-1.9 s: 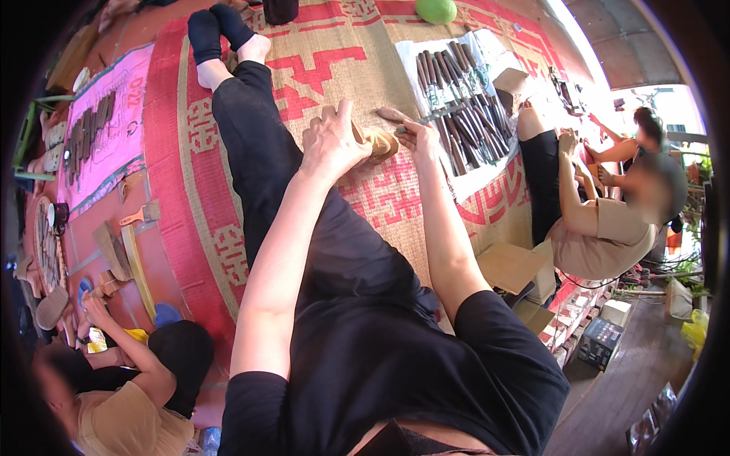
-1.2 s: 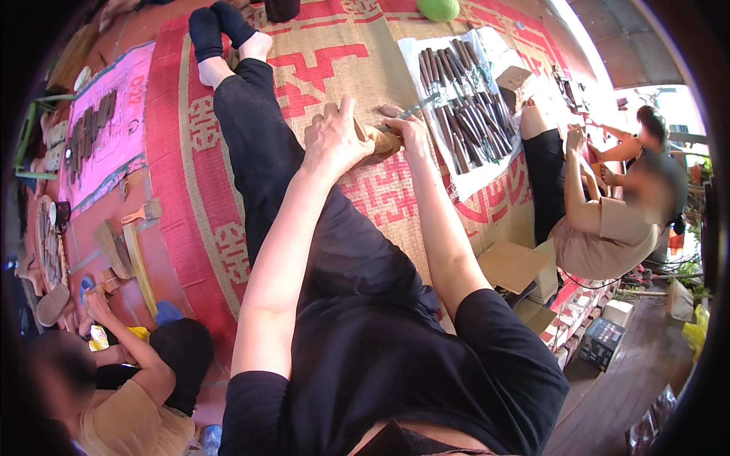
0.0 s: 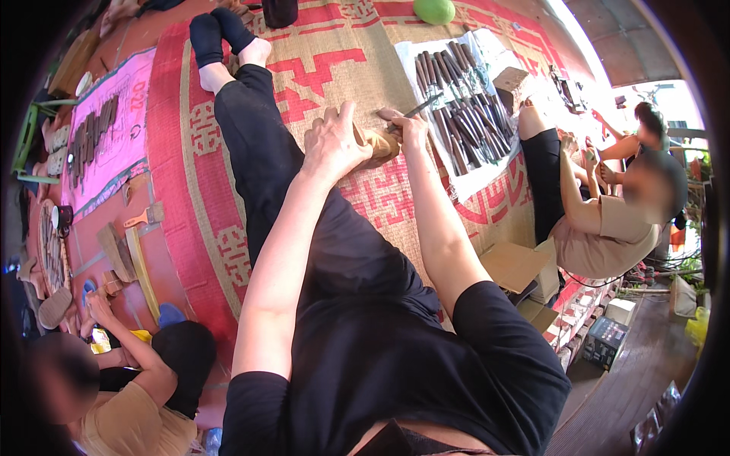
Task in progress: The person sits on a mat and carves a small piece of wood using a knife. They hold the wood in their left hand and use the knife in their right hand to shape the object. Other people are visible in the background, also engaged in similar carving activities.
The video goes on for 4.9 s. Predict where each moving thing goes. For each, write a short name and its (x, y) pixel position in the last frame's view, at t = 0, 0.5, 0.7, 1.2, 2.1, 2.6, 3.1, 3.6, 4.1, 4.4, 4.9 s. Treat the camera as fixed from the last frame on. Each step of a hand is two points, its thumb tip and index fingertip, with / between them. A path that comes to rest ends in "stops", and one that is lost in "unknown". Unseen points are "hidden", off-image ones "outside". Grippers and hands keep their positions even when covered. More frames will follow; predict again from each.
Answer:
carved wooden figurine: (376, 144) (378, 144) (375, 143) (375, 144) (377, 144) (375, 145) (355, 129) (350, 132) (375, 150) stops
flat metal carving knife: (414, 111) (415, 109) (399, 109) (409, 109) (398, 118) (400, 129) (441, 154) (425, 139) (430, 159) (431, 149) (434, 149)
left hand: (365, 141)/(349, 108) (365, 141)/(349, 107) (364, 140)/(347, 108) (363, 138)/(349, 108) (364, 141)/(349, 109) (366, 142)/(351, 107) (344, 144)/(335, 99) (342, 145)/(326, 106) (370, 161)/(348, 128) (372, 161)/(353, 126) (374, 163)/(356, 125)
right hand: (391, 119)/(391, 114) (390, 119)/(393, 114) (382, 120)/(384, 113) (390, 122)/(389, 115) (395, 130)/(397, 130) (395, 140)/(395, 134) (418, 149)/(424, 148) (405, 134)/(407, 136) (408, 153)/(413, 156) (406, 146)/(411, 149) (413, 147)/(419, 149)

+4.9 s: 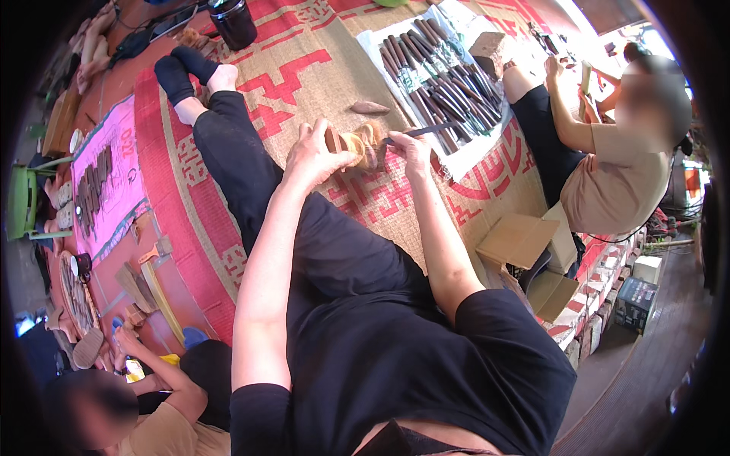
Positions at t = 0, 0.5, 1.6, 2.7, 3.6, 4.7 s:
flat metal carving knife: (419, 132) (416, 135) (423, 136) (413, 119) (417, 116) (410, 108)
right hand: (396, 135)/(403, 136) (397, 134)/(400, 136) (404, 132)/(407, 134) (389, 124)/(391, 123) (394, 118)/(398, 118) (388, 117)/(392, 115)

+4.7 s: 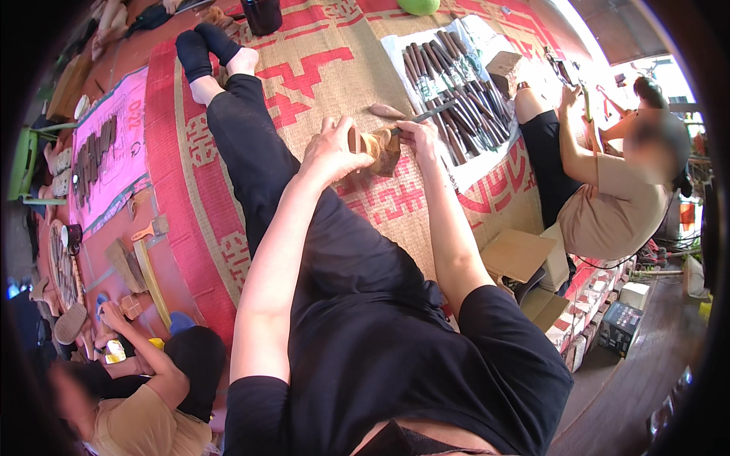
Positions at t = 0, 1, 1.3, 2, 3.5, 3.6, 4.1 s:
flat metal carving knife: (424, 116) (422, 114) (417, 113) (429, 113) (434, 128) (435, 126) (442, 136)
right hand: (402, 122)/(406, 121) (405, 117)/(408, 117) (400, 118)/(404, 117) (409, 115)/(413, 116) (412, 124)/(415, 125) (414, 122)/(414, 122) (422, 126)/(421, 130)

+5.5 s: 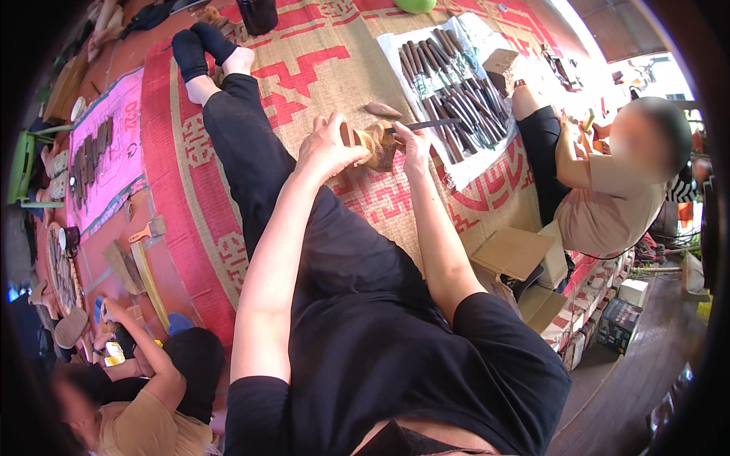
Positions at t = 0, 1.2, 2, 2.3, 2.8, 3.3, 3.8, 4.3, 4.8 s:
flat metal carving knife: (423, 125) (430, 127) (437, 133) (422, 126) (427, 134) (422, 131) (418, 135) stops
right hand: (399, 123)/(403, 125) (408, 119)/(407, 123) (415, 128)/(417, 129) (399, 126)/(402, 126) (406, 132)/(409, 134) (402, 130)/(405, 133) (401, 133)/(405, 136) stops

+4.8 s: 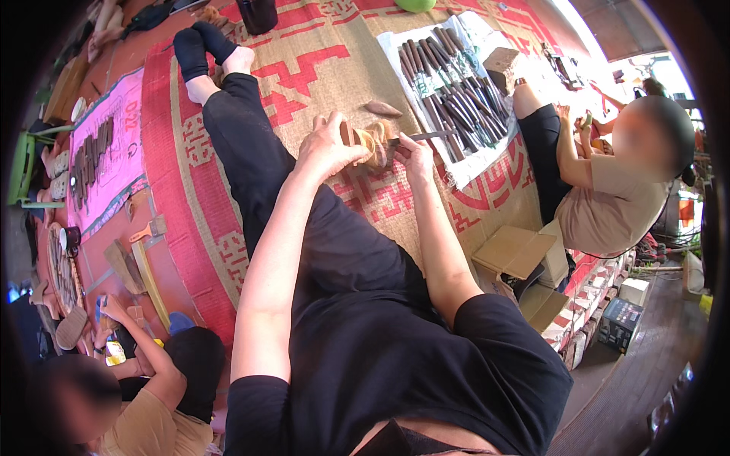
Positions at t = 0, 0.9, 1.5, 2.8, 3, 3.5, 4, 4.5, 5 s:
flat metal carving knife: (421, 137) (424, 134) (432, 136) (424, 126) (427, 126) (432, 127) (432, 129) (436, 138) (434, 144)
right hand: (403, 133)/(407, 137) (407, 130)/(409, 133) (413, 128)/(414, 132) (404, 121)/(406, 125) (408, 119)/(407, 123) (413, 119)/(411, 124) (411, 119)/(410, 124) (415, 128)/(414, 132) (419, 133)/(417, 137)

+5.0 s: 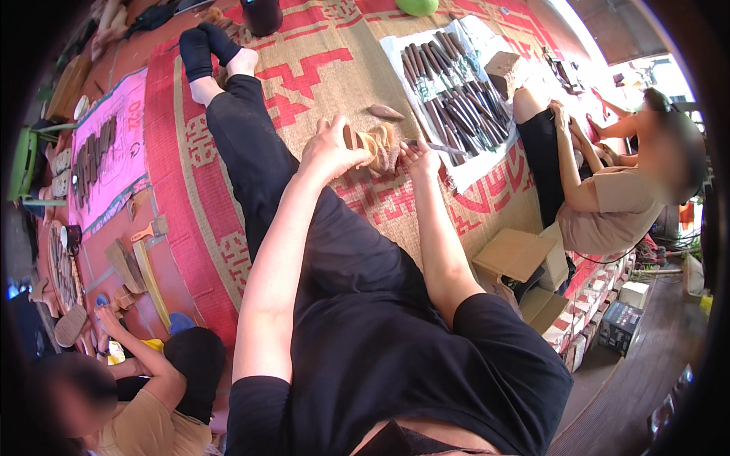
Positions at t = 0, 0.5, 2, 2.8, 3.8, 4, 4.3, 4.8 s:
flat metal carving knife: (433, 147) (432, 139) (429, 145) (422, 151) (423, 154) (421, 155) stops
right hand: (419, 136)/(416, 139) (408, 138)/(410, 138) (405, 142)/(411, 145) (402, 147)/(406, 150) (397, 150)/(395, 150) (401, 148)/(405, 152) (403, 149)/(403, 153) (396, 150)/(400, 154)

